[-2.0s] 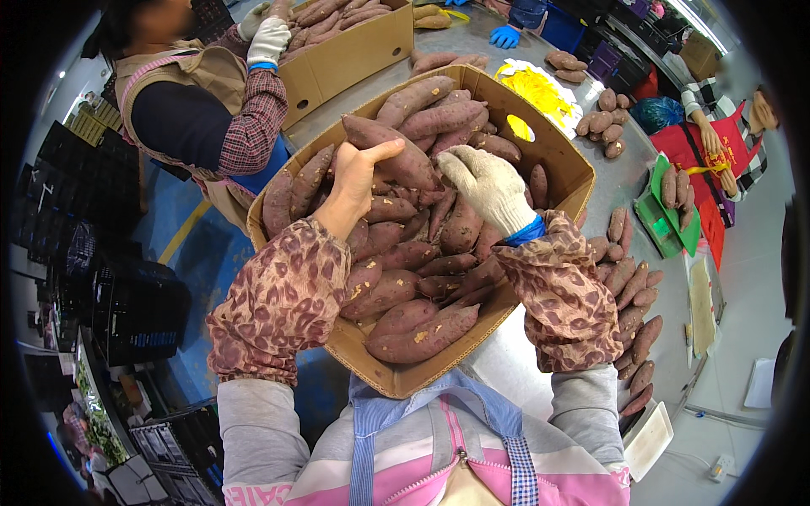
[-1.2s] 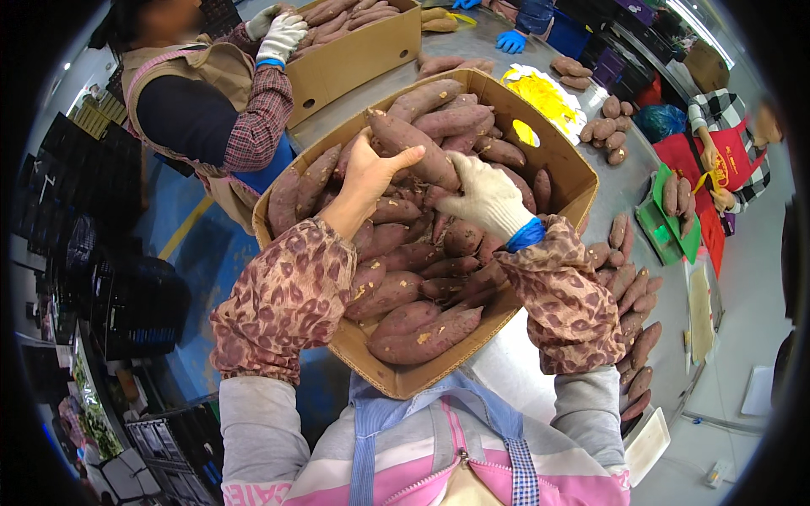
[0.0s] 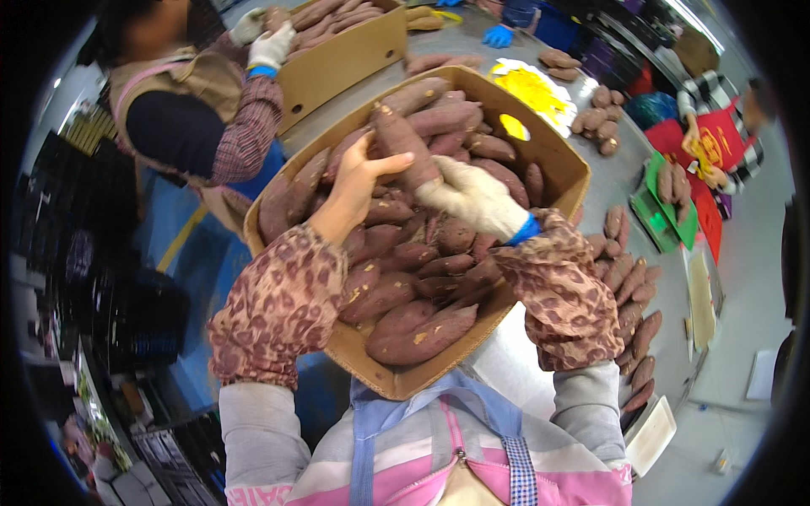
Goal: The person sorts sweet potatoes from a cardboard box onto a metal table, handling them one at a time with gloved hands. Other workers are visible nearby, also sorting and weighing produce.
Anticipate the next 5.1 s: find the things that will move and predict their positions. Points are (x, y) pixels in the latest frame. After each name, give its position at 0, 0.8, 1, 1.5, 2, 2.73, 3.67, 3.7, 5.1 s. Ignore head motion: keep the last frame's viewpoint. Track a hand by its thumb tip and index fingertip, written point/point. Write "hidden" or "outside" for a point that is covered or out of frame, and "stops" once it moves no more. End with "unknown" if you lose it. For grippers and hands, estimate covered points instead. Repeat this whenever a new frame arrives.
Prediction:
thick tapered purple sweet potato: (408, 152) (661, 302) (645, 322) hidden hidden hidden hidden hidden hidden
long pointed purple sweet potato: (442, 119) (442, 119) (442, 119) (442, 119) (424, 124) (426, 163) (386, 144) (389, 144) (404, 179)
left hand: (406, 156)/(397, 131) (415, 192)/(410, 199) (415, 207)/(414, 200) (422, 227)/(419, 217) (427, 228)/(425, 212) (428, 157)/(435, 186) (404, 138)/(402, 126) (402, 134)/(403, 127) (415, 157)/(392, 149)
right hand: (423, 191)/(425, 170) (653, 298)/(649, 311) (639, 318)/(644, 339) (633, 236)/(648, 226) (453, 137)/(443, 104) (445, 164)/(433, 176) (412, 200)/(426, 140) (412, 198)/(426, 140) (428, 169)/(434, 168)

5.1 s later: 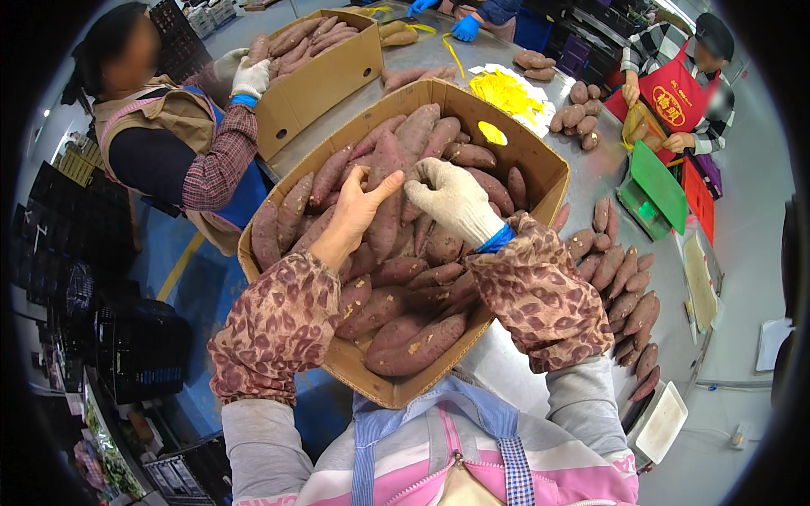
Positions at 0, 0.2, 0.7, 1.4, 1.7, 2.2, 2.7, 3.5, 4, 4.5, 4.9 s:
long pointed purple sweet potato: (386, 196) (383, 195) (384, 203) (380, 204) (383, 207) (396, 177) (402, 189) (382, 187) (382, 188) (378, 190) (439, 171)
left hand: (395, 174)/(375, 167) (394, 169)/(370, 169) (402, 177)/(377, 176) (380, 165)/(371, 173) (400, 177)/(378, 175) (409, 202)/(378, 173) (409, 215)/(380, 185) (357, 159)/(369, 159) (377, 172)/(364, 159) (409, 198)/(367, 156) (385, 183)/(383, 164)
right hand: (408, 184)/(415, 183) (405, 186)/(408, 189) (409, 191)/(416, 187) (410, 187)/(417, 176) (408, 188)/(418, 183) (421, 191)/(433, 188) (422, 180)/(431, 179) (409, 204)/(393, 190) (394, 230)/(407, 176) (400, 226)/(408, 176) (480, 180)/(451, 168)

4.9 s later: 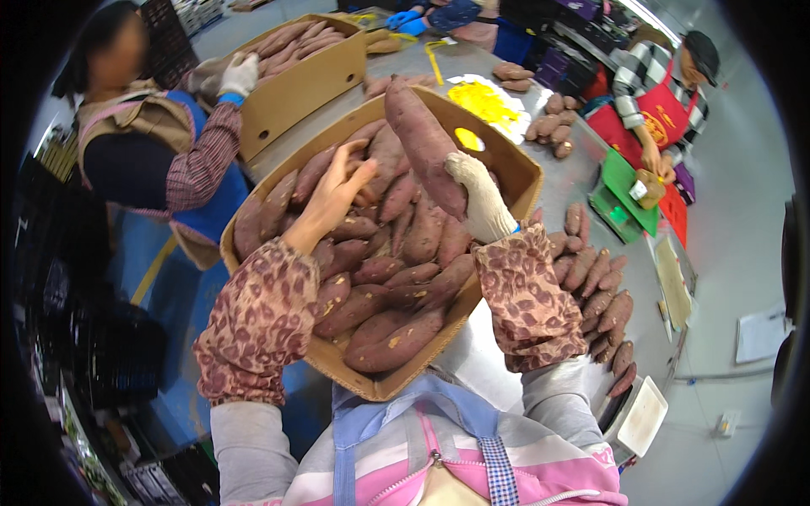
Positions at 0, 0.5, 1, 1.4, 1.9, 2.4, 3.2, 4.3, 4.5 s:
long pointed purple sweet potato: (427, 148) (619, 279) (623, 320) hidden hidden hidden hidden hidden hidden
long dusty brownish sweet potato: (383, 157) (383, 157) (383, 157) (383, 157) (383, 157) (392, 123) (362, 136) (398, 143) (393, 174)
left hand: (371, 161)/(367, 145) (365, 159)/(371, 156) (354, 141)/(356, 140) (397, 158)/(397, 145) (344, 91)/(337, 77) (365, 98)/(354, 91) (361, 108)/(378, 121) (395, 176)/(387, 129) (396, 155)/(403, 148)
right hand: (465, 159)/(435, 150) (621, 288)/(611, 283) (621, 314)/(619, 326) (644, 311)/(649, 319) (462, 114)/(478, 109) (400, 109)/(409, 123) (412, 135)/(405, 155) (396, 151)/(415, 131) (415, 139)/(420, 130)

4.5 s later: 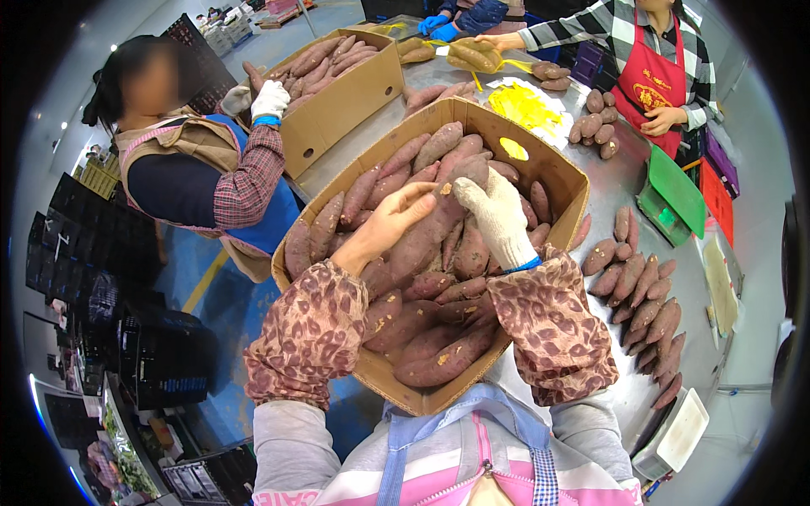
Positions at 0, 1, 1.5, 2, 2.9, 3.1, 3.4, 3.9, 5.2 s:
long dusty brownish sweet potato: (433, 221) (426, 186) (515, 192) (661, 301) hidden hidden hidden hidden hidden
large broad reddish sweet potato: (461, 153) (461, 153) (461, 153) (461, 153) (461, 153) (461, 153) (461, 153) (449, 174) (439, 231)
left hand: (435, 202)/(443, 191) (410, 183)/(411, 181) (390, 175)/(404, 182) (412, 204)/(412, 203) (446, 246)/(444, 239) (447, 249)/(444, 240) (448, 241)/(446, 229) (453, 247)/(450, 234) (433, 199)/(467, 218)
right hand: (452, 184)/(458, 171) (419, 226)/(434, 189) (531, 188)/(509, 172) (664, 286)/(663, 292) (601, 197)/(613, 170) (485, 177)/(472, 153) (463, 182)/(444, 162) (451, 202)/(444, 161) (486, 148)/(455, 161)

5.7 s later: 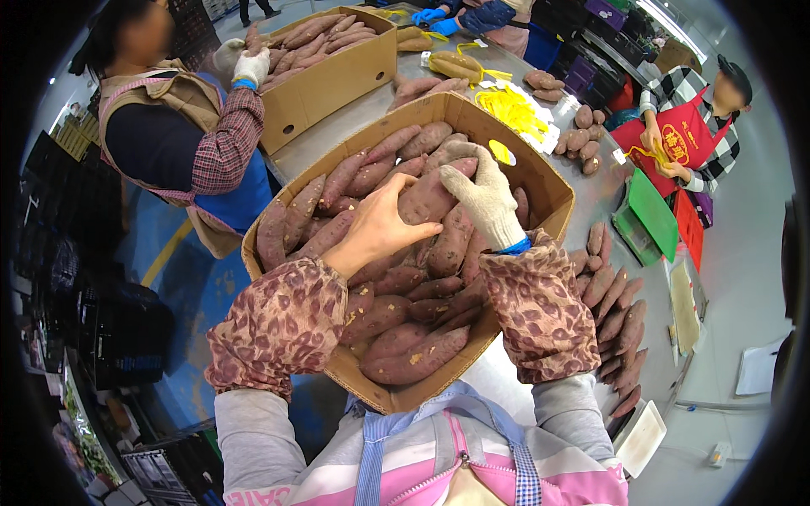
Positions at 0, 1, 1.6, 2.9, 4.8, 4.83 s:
large broad reddish sweet potato: (434, 192) (416, 209) (427, 211) (425, 200) (650, 309) (645, 305)
left hand: (436, 229)/(412, 182) (402, 178)/(431, 201) (396, 170)/(420, 180) (424, 244)/(420, 193) (381, 166)/(385, 161) (379, 164)/(383, 160)
right hand: (454, 163)/(453, 152) (475, 157)/(463, 156) (437, 201)/(428, 177) (456, 196)/(455, 161) (650, 306)/(650, 314) (649, 305)/(648, 313)

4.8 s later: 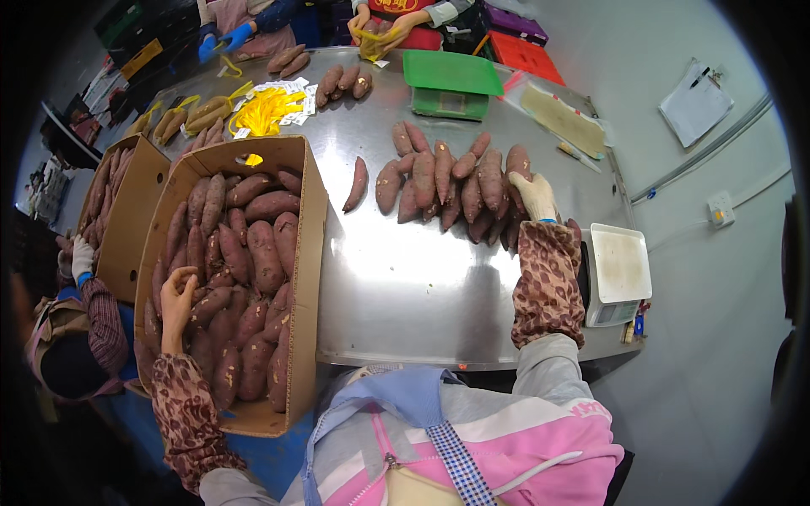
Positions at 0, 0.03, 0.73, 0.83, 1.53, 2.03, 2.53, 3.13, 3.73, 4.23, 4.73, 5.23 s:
large broad reddish sweet potato: (518, 175) (511, 175) (479, 190) hidden hidden hidden hidden hidden hidden hidden hidden hidden
slender reddish sweet potato: hidden hidden hidden hidden hidden (175, 240) (172, 273) (187, 269) (207, 273) (202, 277) (183, 274) (191, 290)
left hand: (193, 278)/(195, 271) (191, 278)/(193, 271) (193, 270)/(191, 261) (185, 265)/(183, 256) (185, 260)/(182, 251) (161, 255)/(170, 247) (160, 264)/(167, 250) (201, 280)/(177, 264) unknown
right hand: (510, 173)/(523, 178) (508, 174)/(522, 178) (475, 143)/(494, 124) (387, 131)/(397, 98) (237, 255)/(235, 241) (189, 264)/(204, 265) (191, 238)/(195, 234) (194, 244)/(198, 243) (207, 247)/(218, 246) (204, 251)/(215, 252) (204, 229)/(207, 242) (214, 258)/(228, 254)

